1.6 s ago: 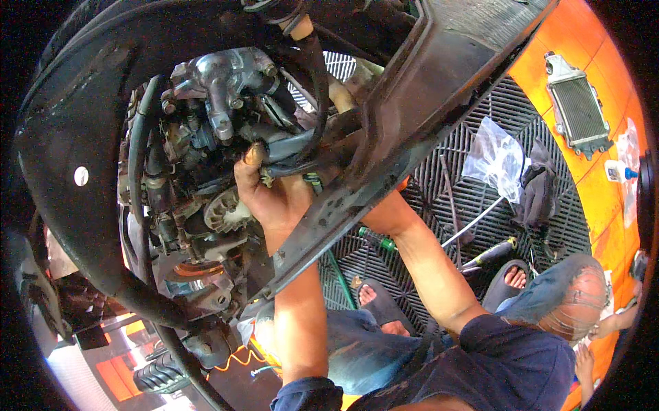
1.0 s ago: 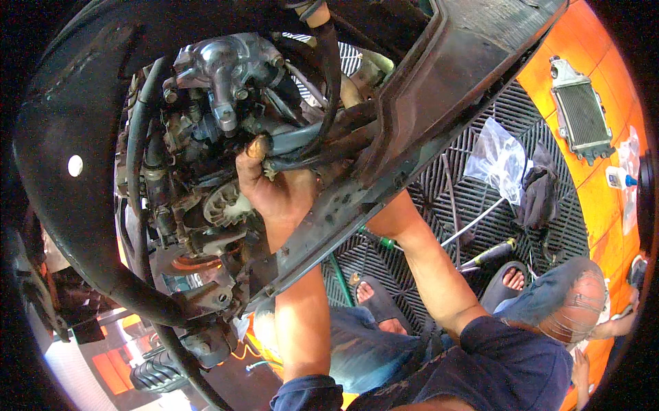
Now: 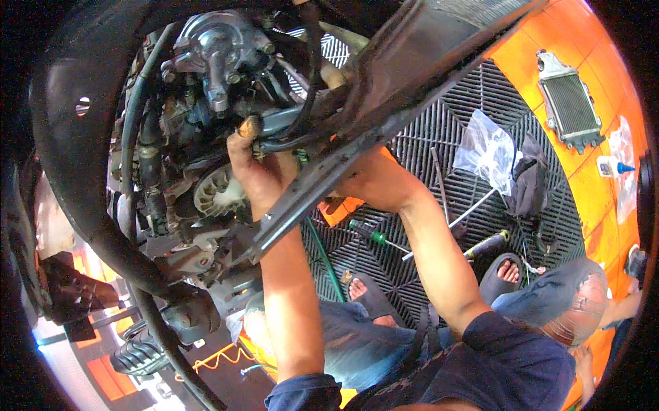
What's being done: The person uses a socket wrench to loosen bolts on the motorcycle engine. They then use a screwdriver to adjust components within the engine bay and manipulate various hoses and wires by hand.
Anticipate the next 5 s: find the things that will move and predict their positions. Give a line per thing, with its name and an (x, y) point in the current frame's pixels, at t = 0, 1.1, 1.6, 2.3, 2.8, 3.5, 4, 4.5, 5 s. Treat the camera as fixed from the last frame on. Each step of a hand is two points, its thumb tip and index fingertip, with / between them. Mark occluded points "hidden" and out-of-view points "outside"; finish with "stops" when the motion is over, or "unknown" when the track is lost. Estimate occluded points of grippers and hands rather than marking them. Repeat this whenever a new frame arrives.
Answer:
green and black handled pliers: (303, 157) (353, 181) hidden hidden hidden hidden hidden hidden hidden
left hand: (233, 130)/(248, 113) (314, 147)/(307, 129) (305, 153)/(303, 137) (310, 152)/(300, 137) (300, 147)/(298, 135) (300, 147)/(305, 135) (275, 151)/(294, 135) (207, 153)/(233, 116) (242, 148)/(259, 125)
right hand: (325, 193)/(314, 167) (333, 188)/(335, 164) (344, 176)/(325, 167) (347, 171)/(325, 170) (345, 170)/(324, 170) (350, 165)/(326, 165) (344, 167)/(328, 167) (334, 167)/(327, 178) (332, 167)/(327, 177)

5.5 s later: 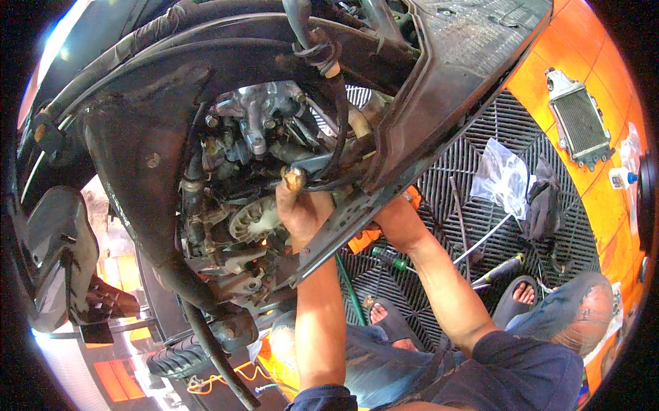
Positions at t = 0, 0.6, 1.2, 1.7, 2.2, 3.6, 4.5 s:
green and black handled pliers: hidden hidden hidden hidden hidden (394, 194) (414, 221)
left hand: (279, 183)/(288, 165) (272, 182)/(299, 156) (269, 169)/(283, 148) (271, 168)/(284, 156) (264, 174)/(284, 156) (277, 159)/(304, 129) (287, 130)/(309, 112)
right hand: (356, 197)/(351, 211) (359, 198)/(362, 195) (354, 203)/(351, 208) (345, 222)/(345, 215) (351, 217)/(353, 210) (393, 218)/(397, 212) (432, 238)/(443, 234)

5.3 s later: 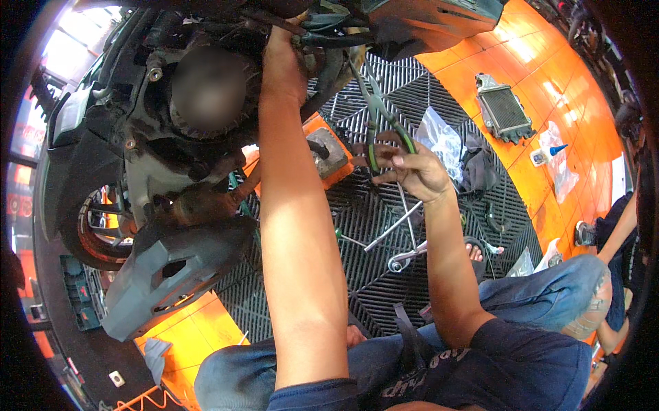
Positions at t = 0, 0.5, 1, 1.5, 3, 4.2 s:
green and black handled pliers: (375, 109) (357, 74) (351, 69) (352, 75) (353, 87) (295, 110)
left hand: (292, 14)/(307, 15) (297, 14)/(312, 16) (285, 15)/(299, 17) (280, 11)/(316, 16) (316, 21)/(323, 39) (264, 19)/(281, 25)
right hand: (398, 158)/(375, 134) (383, 116)/(372, 102) (378, 114)/(383, 106) (373, 121)/(378, 113) (343, 113)/(328, 93) (299, 132)/(282, 112)

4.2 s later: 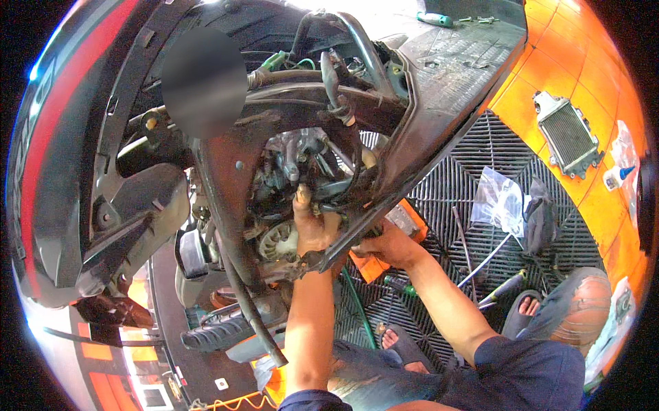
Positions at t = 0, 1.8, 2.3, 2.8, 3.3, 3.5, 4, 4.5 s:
green and black handled pliers: (352, 228) hidden hidden (407, 232) (456, 216) (462, 226) (440, 219) (366, 264)
left hand: (296, 189)/(316, 166) (297, 197)/(307, 188) (296, 199)/(308, 185) (298, 199)/(309, 189) (316, 188)/(328, 169) (358, 180)/(363, 176) (356, 188)/(351, 178) (326, 248)/(338, 231)
right hand: (355, 250)/(344, 228) (358, 247)/(355, 236) (363, 248)/(354, 233) (419, 255)/(410, 241) (475, 241)/(476, 231) (478, 249)/(481, 238) (453, 251)/(448, 242) (381, 288)/(372, 275)

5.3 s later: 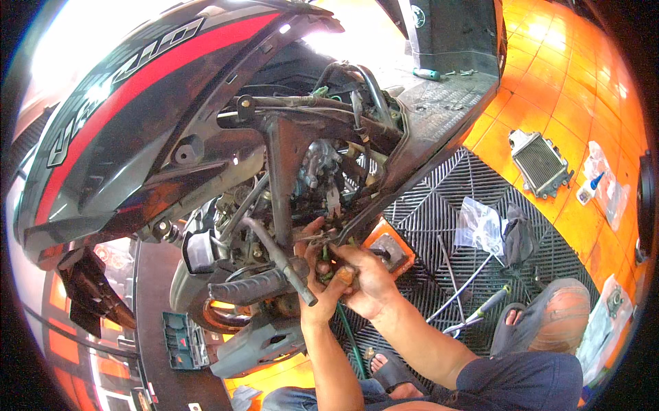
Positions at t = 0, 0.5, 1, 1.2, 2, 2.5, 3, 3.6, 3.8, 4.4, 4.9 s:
green and black handled pliers: (331, 224) (333, 215) (337, 210) (333, 210) (338, 213) (377, 245) (428, 283) (414, 291) stops
long thick black radiator hose: (276, 252) (276, 252) (276, 252) (276, 252) (276, 252) (276, 252) (276, 252) (308, 218) (320, 205) (229, 217) (283, 229)
thin black rubber hose with bent end: (245, 206) (245, 206) (245, 206) (245, 206) (245, 206) (245, 206) (245, 206) (245, 206) (245, 206) (235, 213) (236, 213)
left hand: (352, 268)/(323, 229) (343, 271)/(335, 237) (347, 265)/(341, 243) (343, 263)/(334, 241) (338, 273)/(327, 243) (309, 277)/(303, 248) (230, 228)/(226, 219) (219, 213)/(221, 201) (234, 223)/(231, 208) (242, 228)/(237, 209) (240, 225)/(236, 209)
right hand: (338, 246)/(325, 242) (332, 252)/(325, 239) (340, 250)/(335, 239) (333, 251)/(328, 238) (334, 262)/(327, 251) (375, 267)/(370, 255) (442, 281)/(446, 262) (422, 229)/(418, 226) (432, 212)/(432, 196) (248, 188)/(251, 152) (436, 203)/(432, 200)

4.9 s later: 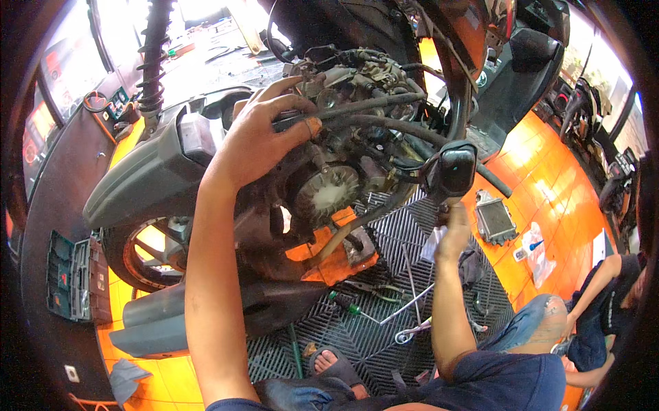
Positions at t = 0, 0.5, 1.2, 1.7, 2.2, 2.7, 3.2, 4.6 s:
thin black rubber hose with bent end: (360, 106) (354, 111) (366, 109) (379, 105) (337, 87) (357, 78) (360, 59) (359, 111)
left hand: (311, 128)/(305, 109) (315, 135)/(308, 115) (308, 131)/(300, 117) (363, 145)/(359, 99) (364, 88)/(338, 78) (366, 84)/(353, 79) (352, 68)/(361, 55) (365, 64)/(340, 55)
right hand: (457, 204)/(449, 202) (405, 207)/(406, 203) (360, 179)/(375, 134) (420, 263)/(406, 256) (454, 157)/(455, 148) (429, 80)/(419, 63) (411, 77)/(402, 53) (438, 71)/(429, 52)

